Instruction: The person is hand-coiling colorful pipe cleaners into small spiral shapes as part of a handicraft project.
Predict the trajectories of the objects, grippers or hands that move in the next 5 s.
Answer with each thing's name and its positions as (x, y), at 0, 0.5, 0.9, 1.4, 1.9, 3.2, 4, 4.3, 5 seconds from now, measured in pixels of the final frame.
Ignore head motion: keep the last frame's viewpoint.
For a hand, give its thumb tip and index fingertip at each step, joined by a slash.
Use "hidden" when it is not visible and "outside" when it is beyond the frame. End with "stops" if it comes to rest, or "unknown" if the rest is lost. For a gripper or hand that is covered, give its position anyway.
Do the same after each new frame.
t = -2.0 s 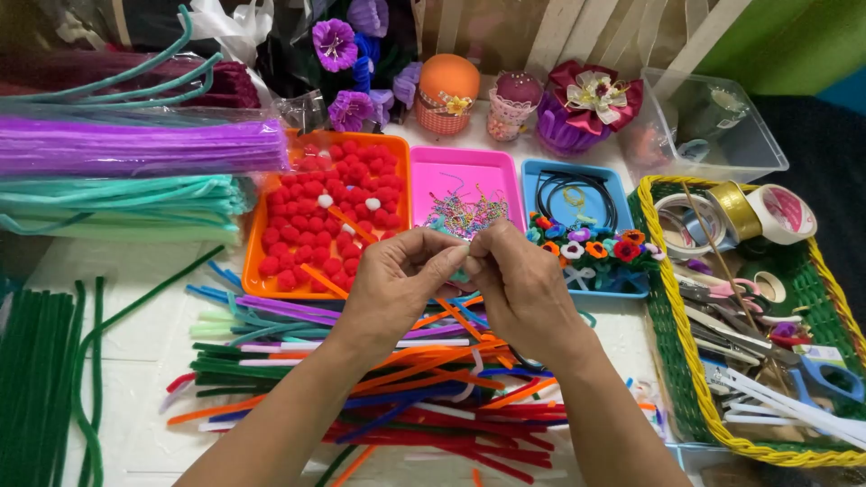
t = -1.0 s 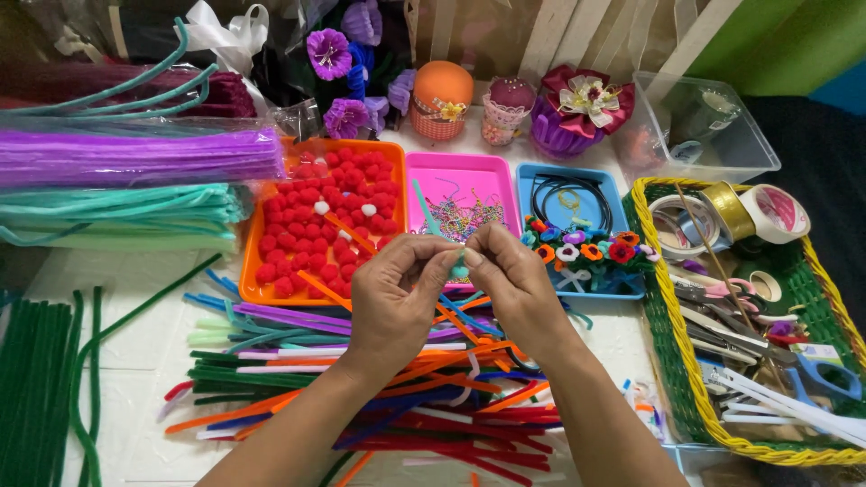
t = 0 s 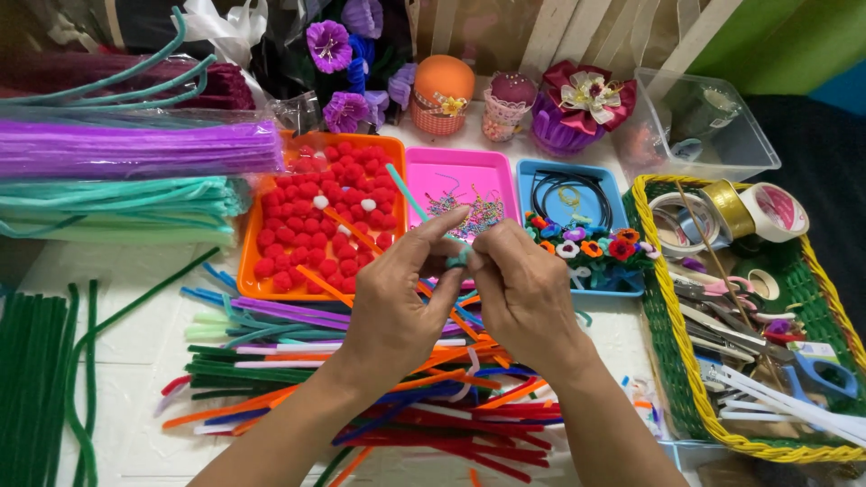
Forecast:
mint green pipe cleaner flower: (459, 254) (456, 251) (450, 244) (457, 266) (447, 254) (440, 241) (453, 252) (458, 249) (460, 243)
left hand: (460, 269)/(463, 207) (460, 265)/(449, 201) (446, 251)/(436, 196) (457, 273)/(457, 217) (479, 270)/(481, 219) (430, 234)/(446, 227) (446, 251)/(452, 227) (464, 271)/(470, 222) (452, 252)/(464, 237)
right hand: (476, 249)/(471, 263) (480, 241)/(471, 259) (507, 224)/(474, 223) (465, 264)/(444, 281) (457, 264)/(439, 252) (469, 251)/(460, 244) (463, 259)/(457, 262) (475, 261)/(463, 269) (467, 257)/(461, 265)

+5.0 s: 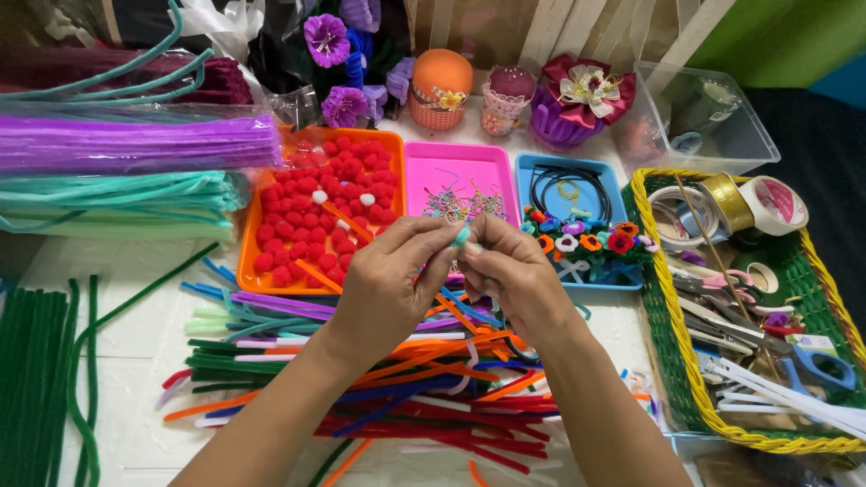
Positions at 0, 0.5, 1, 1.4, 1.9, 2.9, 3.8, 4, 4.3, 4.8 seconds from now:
mint green pipe cleaner flower: (460, 237) (441, 234) (444, 242) (468, 246) (464, 257) (443, 232) (443, 234) (421, 211) (383, 241) (367, 262)
left hand: (452, 246)/(464, 230) (438, 246)/(439, 249) (427, 252)/(436, 233) (459, 263)/(461, 216) (474, 269)/(474, 234) (443, 234)/(447, 229) (442, 233)/(444, 243) (421, 217)/(427, 225) (395, 247)/(400, 255) (372, 263)/(377, 266)
right hand: (467, 251)/(461, 259) (456, 253)/(445, 262) (457, 244)/(451, 255) (474, 255)/(463, 246) (463, 263)/(452, 254) (474, 243)/(464, 241) (472, 247)/(457, 251) (477, 235)/(461, 230) (448, 276)/(453, 274) (440, 280)/(442, 281)

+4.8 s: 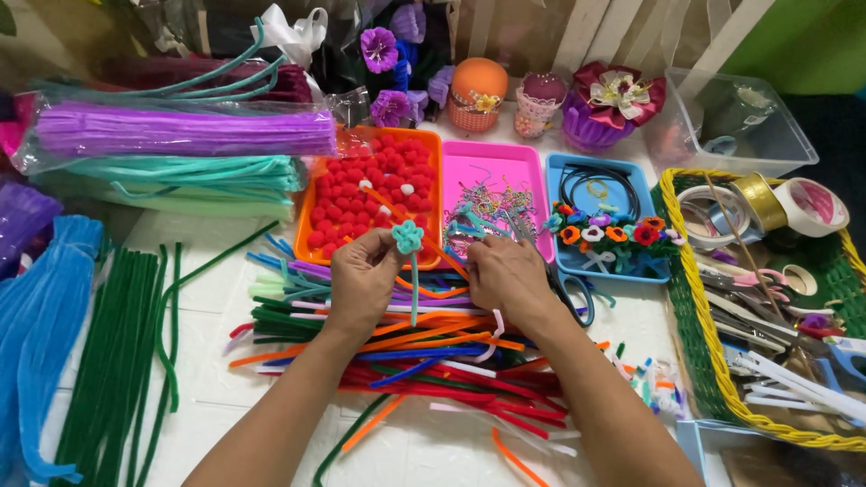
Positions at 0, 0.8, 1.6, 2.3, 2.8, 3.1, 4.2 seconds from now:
mint green pipe cleaner flower: (407, 238) (441, 224) (497, 205) (475, 199) (476, 200) (479, 203) (479, 217)
blue pipe cleaner with coiled tip: (468, 231) (438, 211) (563, 134) (549, 100) (511, 114) (499, 129) (531, 150)
left hand: (412, 240)/(416, 242) (446, 227)/(448, 224) (491, 198)/(510, 196) (471, 209)/(481, 204) (475, 214)/(494, 203) (464, 188)/(486, 204) (479, 216)/(487, 214)
right hand: (471, 267)/(473, 270) (466, 242)/(462, 246) (516, 200)/(507, 207) (528, 192)/(510, 210) (506, 203)/(496, 220) (506, 204)/(497, 218) (498, 215)/(471, 202)

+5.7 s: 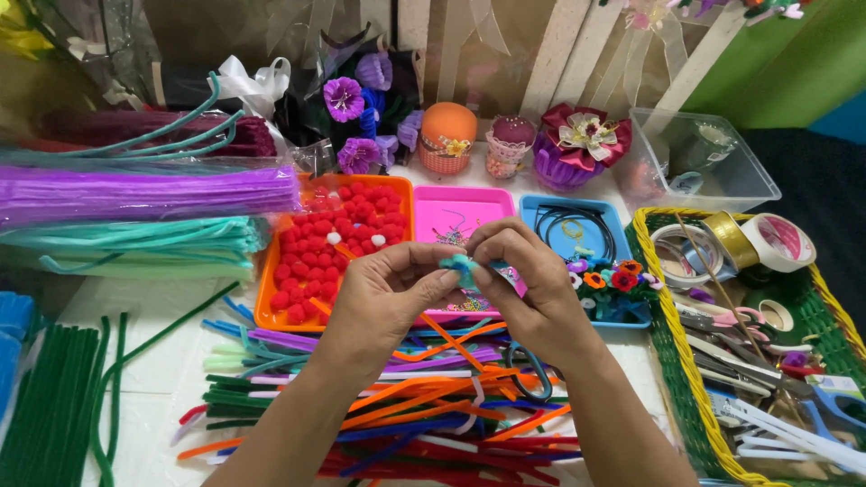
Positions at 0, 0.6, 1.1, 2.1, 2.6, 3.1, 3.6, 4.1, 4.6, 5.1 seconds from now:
left hand: (460, 274)/(462, 252) (475, 292)/(473, 269) (456, 276)/(455, 266) (462, 273)/(463, 248) (460, 273)/(460, 257) (465, 273)/(467, 239) (462, 274)/(463, 247) (461, 270)/(465, 250) (450, 270)/(453, 258) (454, 279)/(463, 256)
right hand: (479, 263)/(473, 270) (486, 263)/(480, 284) (481, 276)/(472, 256) (483, 263)/(468, 245) (478, 272)/(464, 266) (490, 259)/(478, 248) (493, 262)/(483, 251) (487, 265)/(475, 257) (486, 263)/(467, 239) (484, 271)/(462, 278)

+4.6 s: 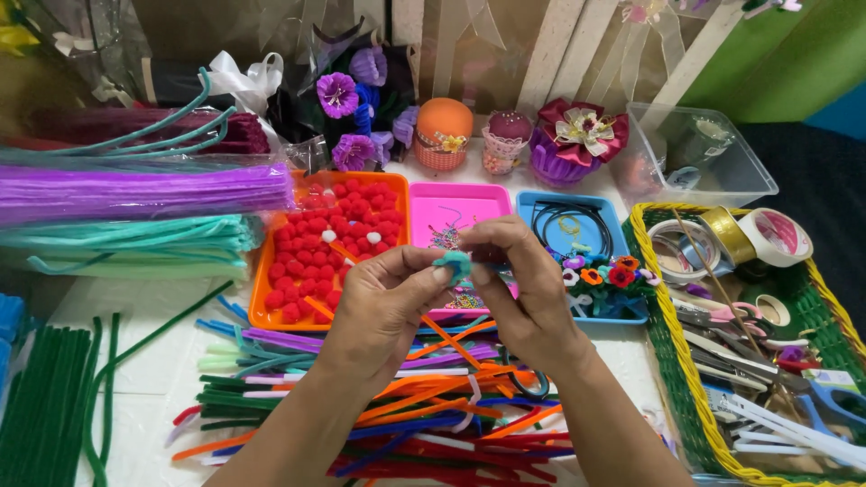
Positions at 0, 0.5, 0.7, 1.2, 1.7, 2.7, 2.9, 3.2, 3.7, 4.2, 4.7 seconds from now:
mint green pipe cleaner flower: (455, 266) (466, 266) (472, 269) (462, 310) (472, 295) (477, 277) (488, 269) (473, 276) (474, 279) (473, 273) (463, 275)
blue pipe cleaner with coiled tip: (456, 266) (466, 266) (472, 268) (461, 307) (470, 291) (477, 276) (488, 267) (477, 274) (472, 279) (473, 270) (463, 272)
left hand: (446, 269)/(448, 256) (449, 278)/(459, 255) (475, 304)/(473, 248) (491, 327)/(487, 305) (472, 308)/(491, 281) (454, 277)/(468, 244) (459, 276)/(475, 267) (460, 278)/(466, 263) (462, 284)/(468, 263) (479, 286)/(475, 244) (469, 282)/(468, 264)
right hand: (481, 262)/(462, 237) (480, 270)/(458, 277) (490, 276)/(461, 283) (482, 307)/(457, 303) (486, 291)/(481, 307) (486, 277)/(463, 271) (497, 272)/(479, 265) (480, 268)/(459, 275) (479, 281)/(458, 281) (477, 277)/(461, 280) (484, 270)/(463, 271)

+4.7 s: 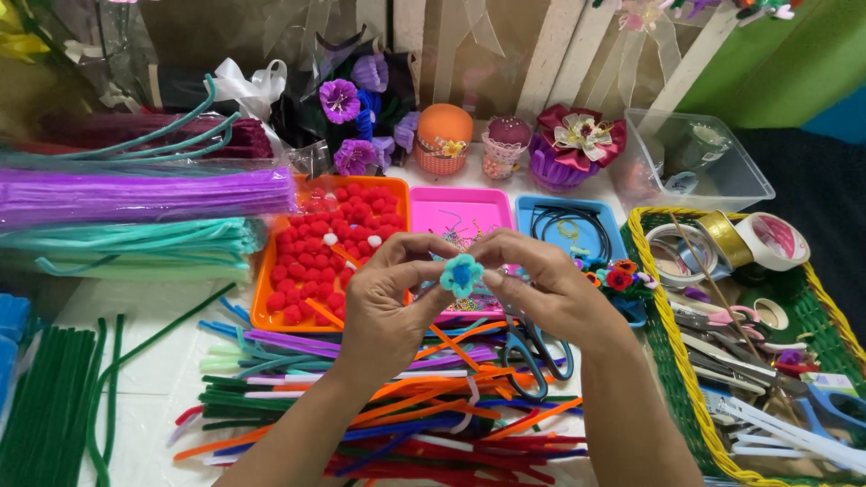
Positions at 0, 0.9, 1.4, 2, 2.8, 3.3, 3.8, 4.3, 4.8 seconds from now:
mint green pipe cleaner flower: (461, 276) (461, 282) (466, 282) (466, 271) (432, 255) (434, 263) (453, 276) (454, 287) (451, 294)
blue pipe cleaner with coiled tip: (461, 273) (465, 277) (468, 279) (467, 269) (482, 266) (487, 277) (486, 278) (478, 285) (474, 287)
left hand: (468, 283)/(467, 266) (460, 282)/(469, 290) (458, 281)/(477, 272) (457, 278)/(478, 255) (432, 256)/(442, 232) (430, 261)/(440, 240) (446, 279)/(461, 247) (449, 288)/(466, 262) (450, 288)/(464, 279)
right hand: (482, 271)/(461, 272) (480, 275)/(478, 296) (487, 271)/(484, 289) (485, 268)/(478, 276) (508, 277)/(501, 251) unknown

